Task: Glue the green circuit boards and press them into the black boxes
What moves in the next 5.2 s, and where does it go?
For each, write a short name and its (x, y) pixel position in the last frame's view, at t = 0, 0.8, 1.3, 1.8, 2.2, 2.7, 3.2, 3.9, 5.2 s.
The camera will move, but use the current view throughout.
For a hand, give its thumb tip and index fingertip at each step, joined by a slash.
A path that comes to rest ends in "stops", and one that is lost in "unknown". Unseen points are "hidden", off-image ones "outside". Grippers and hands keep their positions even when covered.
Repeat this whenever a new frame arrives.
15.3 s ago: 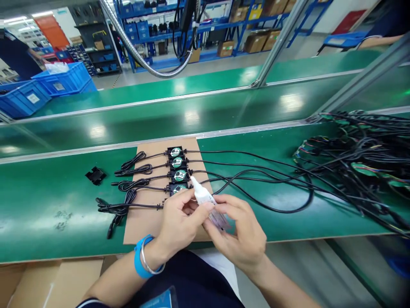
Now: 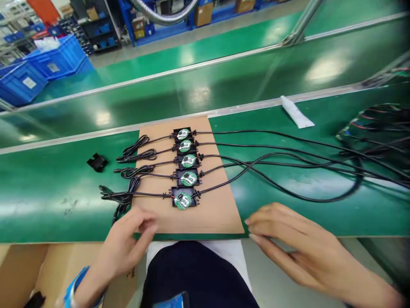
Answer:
green circuit board with cables: (183, 200) (189, 193) (184, 191) (186, 193) (187, 195) (188, 196) (187, 197) (192, 195) (191, 196)
black plastic box: (183, 198) (183, 198) (185, 196) (187, 197) (189, 199) (190, 199) (188, 199) (194, 197) (192, 198)
left hand: (151, 227)/(157, 224) (162, 197)/(167, 196) (169, 192)/(170, 193) (169, 195)/(167, 198) (168, 196)/(174, 191) (169, 199)/(173, 199) (168, 200)/(173, 200) (185, 204)/(190, 204) (173, 199)/(180, 189)
right hand: (259, 231)/(254, 235) (234, 202)/(212, 200) (204, 201)/(197, 205) (196, 206)/(188, 196) (200, 206)/(190, 198) (202, 202)/(189, 196) (200, 203)/(191, 199) (218, 204)/(212, 204) (207, 198)/(201, 197)

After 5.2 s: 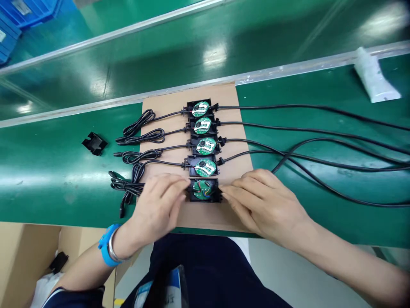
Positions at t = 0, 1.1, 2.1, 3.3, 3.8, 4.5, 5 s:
green circuit board with cables: (203, 189) (196, 194) (203, 193) stops
green circuit board with cables: (206, 168) (206, 168) (206, 166) (199, 164) (198, 164) (200, 165) (203, 164)
black plastic box: (204, 191) (197, 199) (205, 192) stops
left hand: (183, 194)/(192, 183) (177, 177)/(179, 174) (177, 169)/(180, 169) (181, 165)/(186, 164) (173, 166)/(178, 170) (181, 177)/(192, 161) (192, 176)/(199, 178)
right hand: (224, 194)/(216, 192) (217, 197)/(202, 188) (240, 176)/(241, 185) (211, 174)/(199, 169) (210, 176)/(201, 171) (216, 178)/(206, 171) (223, 165)/(221, 171)

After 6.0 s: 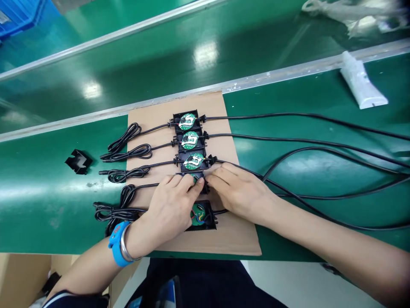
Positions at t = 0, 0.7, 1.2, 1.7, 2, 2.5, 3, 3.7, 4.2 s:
green circuit board with cables: (196, 179) (187, 177) (188, 182) (190, 186) stops
black plastic box: (198, 183) (186, 180) (172, 173) (173, 181) (191, 189) stops
left hand: (184, 197)/(203, 179) (169, 183)/(171, 185) (166, 179)/(168, 179) (169, 183)/(171, 184) (162, 169)/(166, 160) (162, 167)/(169, 169) (165, 165)/(164, 176) (168, 164)/(169, 168) (173, 168)/(172, 171)
right hand: (216, 180)/(207, 183) (174, 205)/(176, 184) (166, 194)/(175, 183) (173, 204)/(177, 190) (224, 177)/(219, 173) (227, 167)/(221, 162) (222, 170)/(217, 160) (199, 167)/(193, 162) (201, 171)/(191, 163)

